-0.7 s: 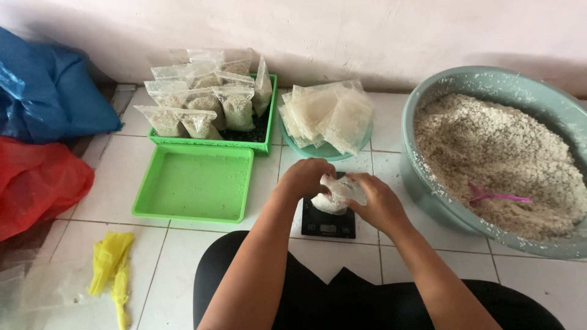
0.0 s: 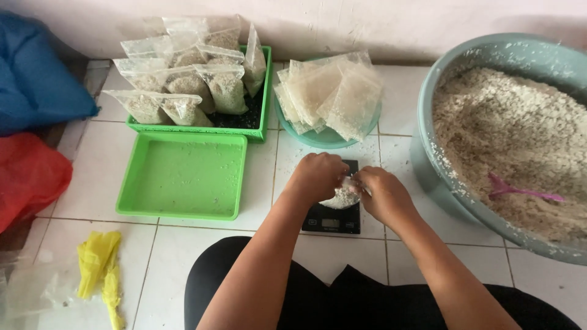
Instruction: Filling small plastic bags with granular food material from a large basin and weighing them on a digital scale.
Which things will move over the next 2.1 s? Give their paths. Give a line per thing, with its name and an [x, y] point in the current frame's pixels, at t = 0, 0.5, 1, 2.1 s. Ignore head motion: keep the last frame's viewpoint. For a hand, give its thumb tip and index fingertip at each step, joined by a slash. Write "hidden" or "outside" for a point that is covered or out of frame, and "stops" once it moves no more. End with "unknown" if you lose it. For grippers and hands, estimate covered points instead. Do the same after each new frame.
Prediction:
small clear bag of grains: [341, 194] [346, 191] [346, 193] [247, 112]
left hand: [337, 186]/[334, 178] [334, 186]/[335, 174] [336, 185]/[338, 171] [240, 90]/[236, 90]
right hand: [360, 192]/[355, 185] [378, 188]/[376, 187] [370, 189]/[369, 186] [393, 193]/[390, 183]

